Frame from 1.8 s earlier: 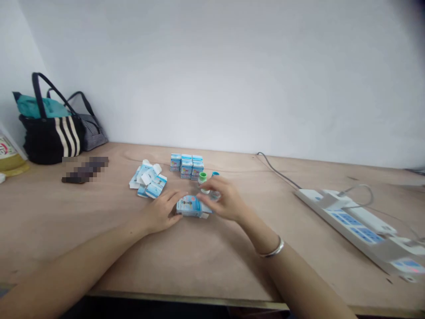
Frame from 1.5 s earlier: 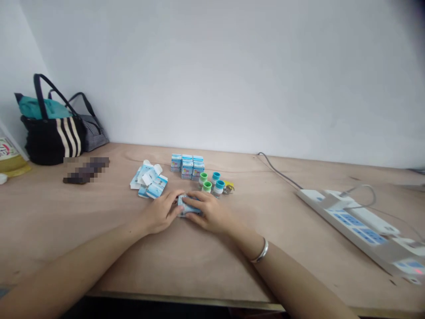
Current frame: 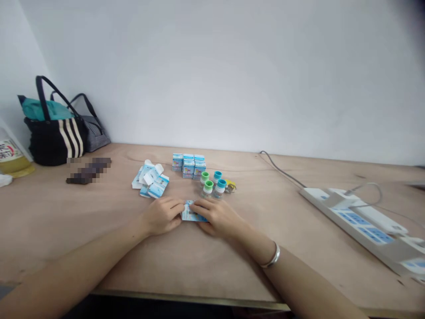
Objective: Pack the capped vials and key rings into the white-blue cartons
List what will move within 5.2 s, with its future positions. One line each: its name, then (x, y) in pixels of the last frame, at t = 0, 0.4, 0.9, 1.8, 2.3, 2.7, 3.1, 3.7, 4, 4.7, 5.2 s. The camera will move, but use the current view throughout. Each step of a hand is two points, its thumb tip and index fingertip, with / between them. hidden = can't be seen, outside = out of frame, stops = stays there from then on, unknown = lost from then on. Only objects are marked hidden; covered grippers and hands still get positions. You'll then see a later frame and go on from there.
white-blue carton: (193, 212) (190, 210) (192, 208) (150, 182) (147, 178) hidden hidden hidden hidden hidden hidden
white-blue carton: (177, 162) (177, 162) (177, 162) (177, 162) (177, 162) (177, 162) (175, 166) (187, 207) stops
left hand: (180, 215)/(188, 211) (180, 214)/(183, 200) (183, 205)/(192, 199) (145, 179)/(149, 177) (150, 175)/(146, 168) (173, 164)/(177, 154) (174, 167)/(174, 159) (186, 209)/(187, 193) (185, 211)/(181, 184) (185, 212)/(184, 189) (186, 214)/(190, 194)
right hand: (199, 219)/(190, 208) (199, 219)/(191, 210) (202, 204)/(196, 201) (196, 209)/(193, 197) (195, 211)/(192, 201) (194, 216)/(190, 208) (194, 218)/(191, 212) (187, 204)/(186, 195) (188, 190)/(187, 191) (191, 200)/(193, 199) (194, 200)/(188, 198)

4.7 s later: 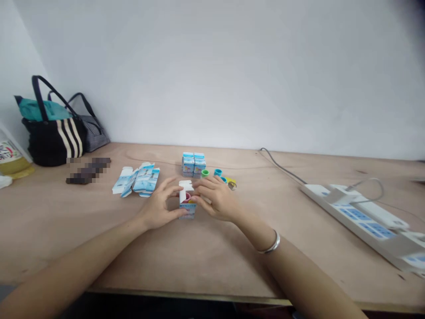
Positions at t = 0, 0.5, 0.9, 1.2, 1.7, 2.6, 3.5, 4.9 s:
white-blue carton: (187, 206) (187, 207) (178, 205) (179, 210) (173, 206) (174, 208) (174, 204) (187, 208)
pink-capped vial: (188, 197) (187, 198) (189, 201) (192, 208) (198, 185) (193, 185) (197, 182) (197, 182)
key ring with yellow tag: hidden hidden hidden hidden (207, 181) (187, 192) (207, 205) (232, 198)
left hand: (185, 211)/(184, 188) (186, 212)/(190, 193) (181, 210)/(186, 191) (182, 215)/(189, 200) (177, 211)/(181, 195) (177, 213)/(183, 198) (173, 211)/(180, 189) (172, 198)/(179, 197)
right hand: (192, 199)/(193, 197) (194, 199)/(189, 196) (191, 206)/(188, 204) (190, 213)/(188, 214) (205, 181)/(204, 180) (195, 185)/(197, 179) (212, 206)/(216, 210) (191, 214)/(194, 204)

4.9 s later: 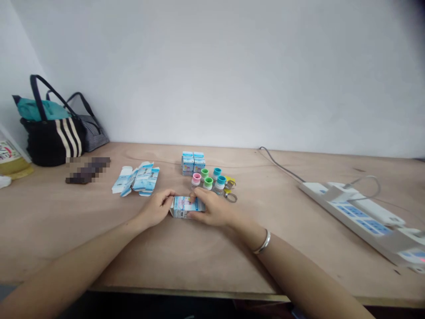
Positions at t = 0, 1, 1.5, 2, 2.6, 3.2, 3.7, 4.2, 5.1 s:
white-blue carton: (187, 206) (189, 204) (177, 192) (123, 176) stops
white-blue carton: (188, 167) (188, 167) (188, 167) (188, 167) (188, 167) (184, 166) (188, 203) stops
left hand: (172, 197)/(179, 196) (181, 198)/(187, 190) (166, 184)/(168, 180) (120, 175)/(116, 171) (175, 171)/(179, 159) (181, 171)/(184, 162) (186, 205)/(187, 193) (188, 211)/(183, 183) (188, 208)/(191, 189)
right hand: (191, 213)/(193, 203) (198, 196)/(196, 194) (195, 202)/(196, 181) (194, 209)/(192, 189) (193, 213)/(191, 207) (193, 216)/(192, 211) (189, 205)/(190, 185) (189, 194)/(190, 194) (197, 194)/(196, 195)

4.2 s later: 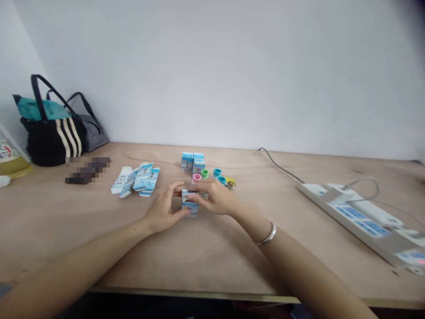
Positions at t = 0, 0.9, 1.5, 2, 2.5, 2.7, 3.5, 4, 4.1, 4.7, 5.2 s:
white-blue carton: (190, 204) (189, 205) (179, 201) (178, 206) (178, 207) (177, 207) (176, 204) (181, 202) (184, 206) (188, 206) (188, 204)
pink-capped vial: hidden (189, 197) (188, 197) (190, 204) (197, 193) (196, 187) stops
key ring with yellow tag: hidden hidden hidden (194, 218) (194, 218) (194, 218) (218, 216) (232, 191) stops
left hand: (188, 211)/(183, 184) (188, 208)/(191, 190) (184, 205)/(187, 190) (184, 210)/(190, 196) (182, 210)/(189, 197) (182, 210)/(189, 197) (171, 211)/(179, 192) (174, 208)/(184, 192) (177, 207)/(187, 194) (181, 202)/(181, 193) (170, 193)/(176, 190)
right hand: (189, 194)/(190, 195) (197, 194)/(197, 196) (195, 202)/(190, 200) (199, 207)/(194, 210) (200, 186)/(199, 185) (196, 182)/(196, 182) (226, 219)/(229, 220) (225, 183)/(229, 186) (214, 181)/(218, 184) (187, 211)/(197, 204) (191, 213)/(198, 205)

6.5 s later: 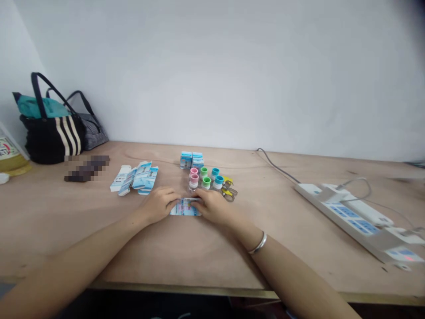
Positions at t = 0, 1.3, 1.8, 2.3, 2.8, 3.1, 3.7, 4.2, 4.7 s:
white-blue carton: (185, 207) (128, 181) stops
white-blue carton: (186, 159) (187, 161) (182, 163) (171, 188) (187, 202) (189, 204) (182, 207) (181, 210) (179, 210)
green-capped vial: hidden hidden hidden hidden hidden (188, 198) (185, 199) (194, 209) (208, 192)
left hand: (178, 199)/(182, 198) (181, 164)/(185, 153) (181, 163)/(182, 155) (169, 187)/(171, 178) (182, 206)/(182, 185) (184, 211)/(182, 186) (182, 208)/(183, 183) (183, 212)/(188, 198) (181, 213)/(187, 199)
right hand: (194, 202)/(193, 198) (189, 207)/(191, 198) (189, 207)/(190, 197) (182, 206)/(184, 186) (186, 196)/(184, 187) (195, 180)/(196, 172) (191, 201)/(190, 198) (195, 211)/(199, 214) (213, 187)/(215, 188)

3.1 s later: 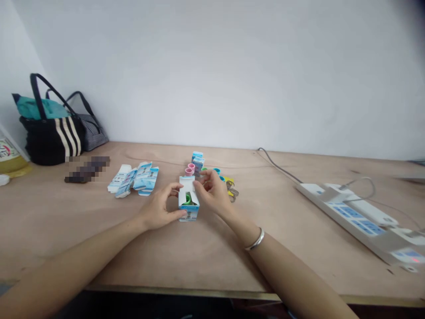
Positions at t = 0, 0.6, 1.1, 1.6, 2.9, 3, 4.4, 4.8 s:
white-blue carton: (189, 206) (183, 209) (181, 212) (179, 212) (187, 209) (186, 208) (189, 211) (194, 202)
green-capped vial: (189, 198) (185, 200) (195, 210) (209, 193) (191, 185) stops
key ring with yellow tag: hidden hidden hidden (210, 217) (228, 192) stops
left hand: (184, 212)/(182, 186) (182, 209)/(184, 183) (183, 213)/(189, 199) (182, 214)/(187, 199) (182, 220)/(189, 203) (179, 222)/(187, 196) (176, 215)/(186, 203) (180, 203)/(185, 202)
right hand: (195, 181)/(196, 172) (192, 202)/(190, 199) (196, 212)/(200, 215) (214, 188)/(216, 189) (233, 198)/(237, 199) (232, 195)/(236, 195) (191, 219)/(182, 207) (198, 204)/(190, 199)

